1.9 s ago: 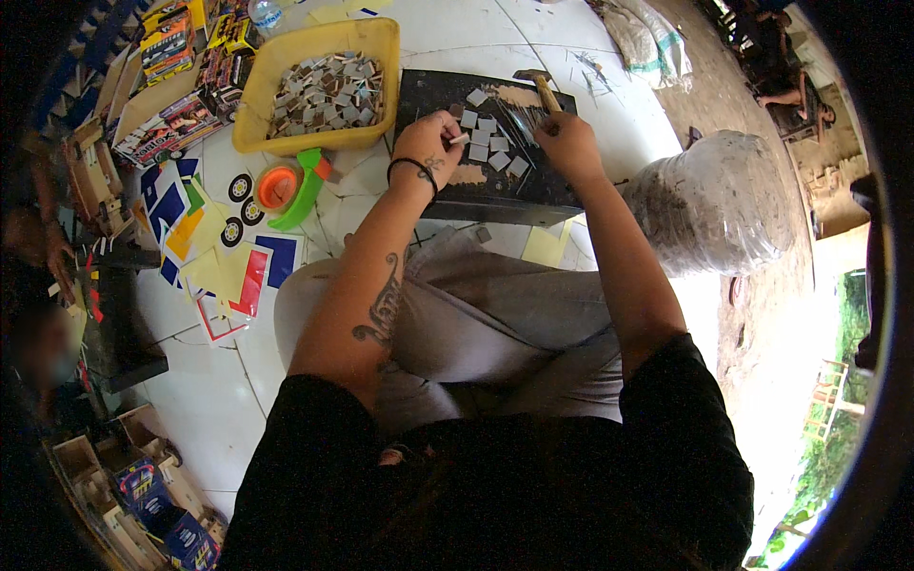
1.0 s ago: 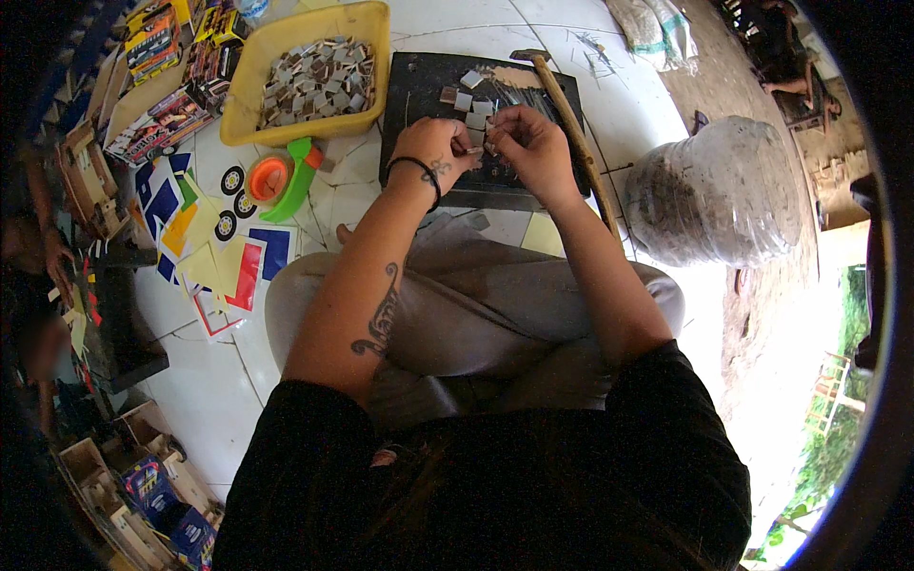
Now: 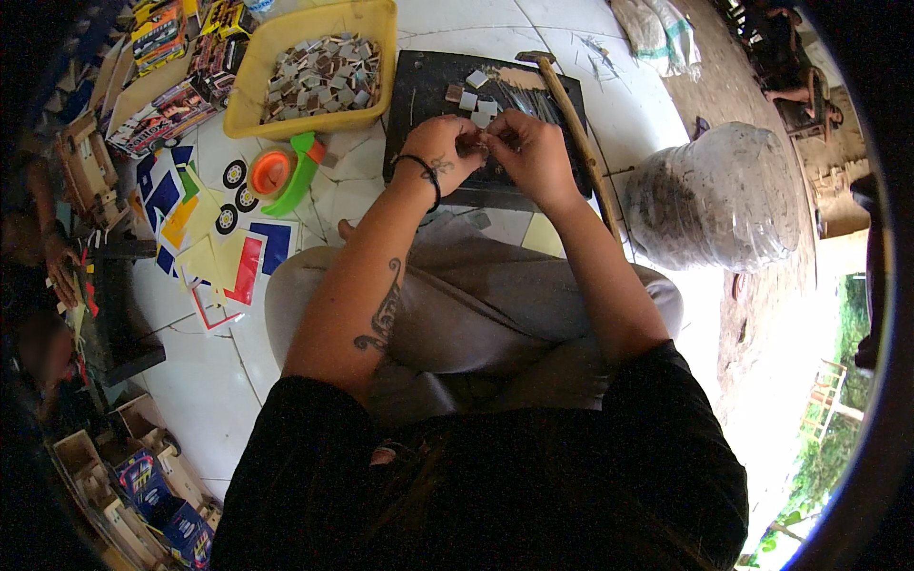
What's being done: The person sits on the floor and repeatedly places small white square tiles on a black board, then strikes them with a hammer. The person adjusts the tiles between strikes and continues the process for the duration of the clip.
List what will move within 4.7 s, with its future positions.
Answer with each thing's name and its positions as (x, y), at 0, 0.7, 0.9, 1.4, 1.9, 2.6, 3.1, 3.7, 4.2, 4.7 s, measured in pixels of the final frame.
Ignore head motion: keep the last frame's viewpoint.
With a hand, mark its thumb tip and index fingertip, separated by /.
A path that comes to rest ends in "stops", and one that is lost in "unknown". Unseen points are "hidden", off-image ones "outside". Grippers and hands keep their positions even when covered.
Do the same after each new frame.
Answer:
wooden-handled hammer: (578, 133) (580, 136) (582, 166) (566, 224) (560, 220) (562, 221) (553, 215) (590, 183) (589, 140) (586, 145)
left hand: (483, 154)/(470, 143) (485, 146)/(474, 141) (484, 144)/(478, 141) (484, 140)/(476, 134) (481, 141)/(472, 138) (481, 142)/(477, 140) (481, 140)/(471, 142) (481, 142)/(475, 140) (354, 64)/(335, 64) (456, 104)/(449, 84)
right hand: (490, 142)/(493, 136) (592, 176)/(596, 147) (606, 249)/(604, 216) (597, 312)/(607, 262) (594, 309)/(598, 257) (593, 305)/(600, 256) (586, 308)/(588, 256) (603, 268)/(614, 221) (594, 182)/(609, 146) (526, 115)/(539, 111)

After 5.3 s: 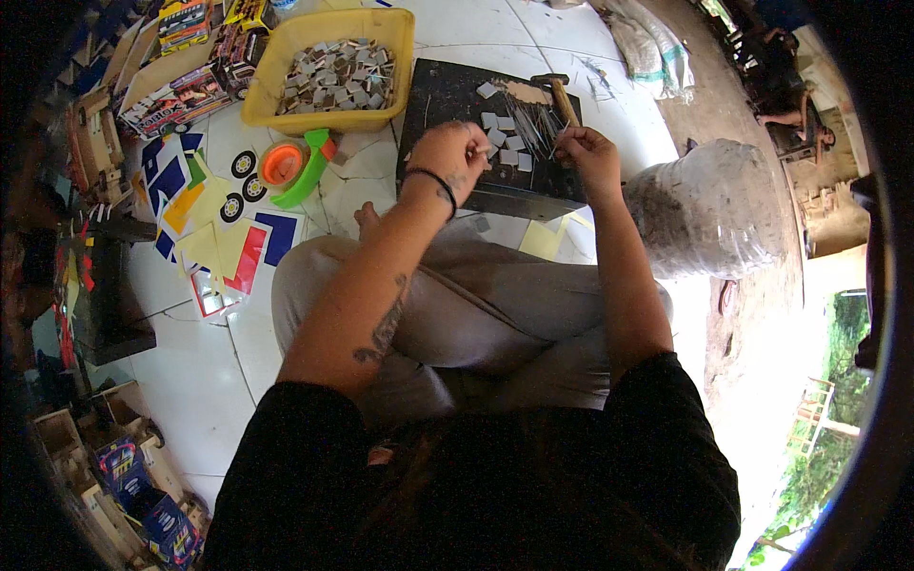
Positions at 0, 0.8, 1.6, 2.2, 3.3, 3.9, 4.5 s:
wooden-handled hammer: (570, 118) (570, 118) (570, 118) (570, 118) (573, 213) (579, 214) (563, 220)
small brown-faced square tile: (483, 148) (485, 158) (485, 160) (486, 157) (488, 166) hidden hidden
thin metal nail: (566, 130) (491, 152) (490, 150) (487, 148) (490, 148) (491, 149) hidden
right hand: (560, 137)/(558, 137) (498, 150)/(501, 145) (497, 149)/(501, 143) (492, 148)/(498, 143) (608, 314)/(610, 280) (612, 315)/(617, 268) (603, 319)/(607, 269)

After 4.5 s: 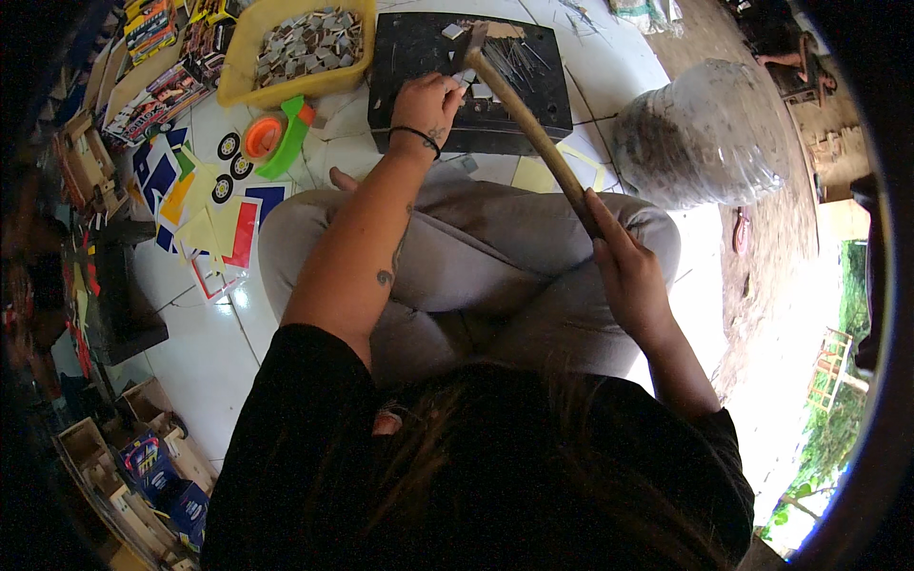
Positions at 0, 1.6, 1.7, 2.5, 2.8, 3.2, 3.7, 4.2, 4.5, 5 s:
wooden-handled hammer: (540, 140) (552, 61) (575, 96) (575, 96) (575, 96) (575, 96) (575, 96) (575, 96) (568, 91) (534, 135)
small white square tile: (456, 58) (456, 58) (456, 58) (454, 98) (456, 96) (454, 94) (452, 94) (451, 96) (456, 99) hidden
thin metal nail: hidden hidden hidden (503, 69) (485, 60) (461, 83) stops
left hand: (464, 88)/(455, 87) (419, 53)/(395, 29) (436, 57)/(419, 34) (456, 104)/(454, 94) (459, 105)/(453, 96) (461, 102)/(450, 94) (463, 101)/(449, 93) (462, 92)/(457, 89) stops
right hand: (601, 246)/(596, 189) (551, 109)/(555, 85) (535, 99)/(542, 81) (505, 76)/(504, 74) (485, 79)/(483, 73) (470, 81)/(474, 79) (464, 86)/(470, 80) (505, 82)/(509, 51) (580, 132)/(591, 98) (582, 213)/(575, 150)

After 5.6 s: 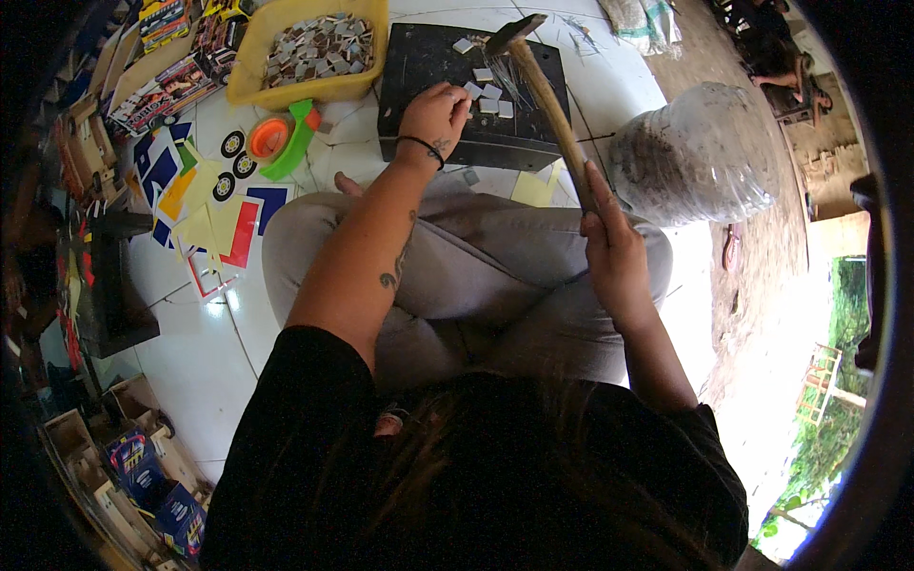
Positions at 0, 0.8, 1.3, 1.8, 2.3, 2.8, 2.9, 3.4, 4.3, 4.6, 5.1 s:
wooden-handled hammer: (561, 128) (548, 133) (585, 101) (568, 105) (568, 105) (568, 105) (568, 105) (568, 105) (568, 105) (565, 104) (556, 162)
thin metal nail: hidden hidden hidden hidden (532, 91) (488, 88) (483, 97) (478, 105) stops
left hand: (469, 100)/(464, 102) (468, 101)/(461, 103) (454, 95)/(449, 87) (439, 82)/(417, 60) (469, 118)/(461, 108) (474, 120)/(467, 112) (475, 118)/(466, 111) (474, 121)/(467, 115) (480, 110)/(475, 108) stops
right hand: (588, 221)/(589, 167) (576, 226)/(575, 171) (590, 140)/(587, 103) (522, 90)/(530, 83) (527, 96)/(534, 92) (491, 96)/(492, 92) (491, 99)/(490, 94) (487, 106)/(485, 99) (528, 118)/(541, 76) (577, 155)/(589, 128) (603, 257)/(606, 212)

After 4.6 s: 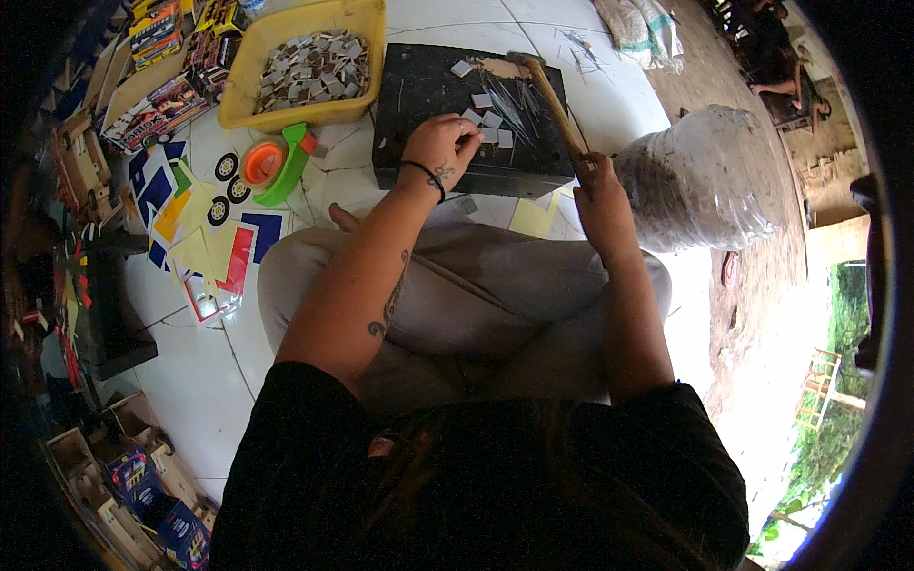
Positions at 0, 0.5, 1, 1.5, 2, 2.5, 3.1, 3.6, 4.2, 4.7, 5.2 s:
wooden-handled hammer: (567, 131) (557, 200) (555, 208) (567, 184) (561, 187) (589, 148) (560, 113) (567, 126) stops
small white square tile: (461, 69) (461, 69) (461, 69) (461, 69) (461, 69) (461, 69) (461, 69) (452, 76) (472, 137) stops
left hand: (481, 136)/(473, 136) (477, 135)/(471, 134) (477, 135)/(471, 135) (482, 134)/(472, 136) (484, 135)/(472, 135) (485, 138)/(476, 134) (385, 28)/(351, 32) (455, 83)/(446, 73) (465, 143)/(461, 132) stops
right hand: (577, 186)/(591, 156) (601, 297)/(606, 251) (599, 299)/(603, 256) (605, 299)/(614, 247) (599, 300)/(603, 248) (607, 236)/(614, 187) (554, 149)/(561, 112) (522, 114)/(529, 113) (493, 122)/(492, 116) (491, 122)/(490, 115) (483, 123)/(487, 119)

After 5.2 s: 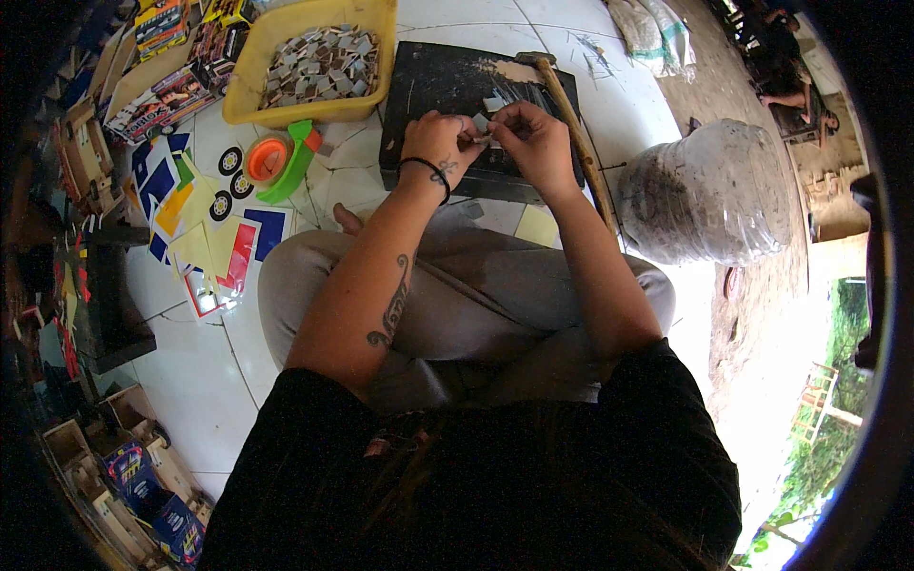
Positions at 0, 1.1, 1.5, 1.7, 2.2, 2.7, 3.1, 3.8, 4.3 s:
right hand: (494, 128)/(498, 123) (494, 131)/(498, 123) (491, 132)/(496, 126) (492, 133)/(495, 126) (493, 130)/(497, 123) (494, 131)/(497, 123) (493, 130)/(497, 124) (490, 133)/(494, 122) (592, 182)/(603, 152)

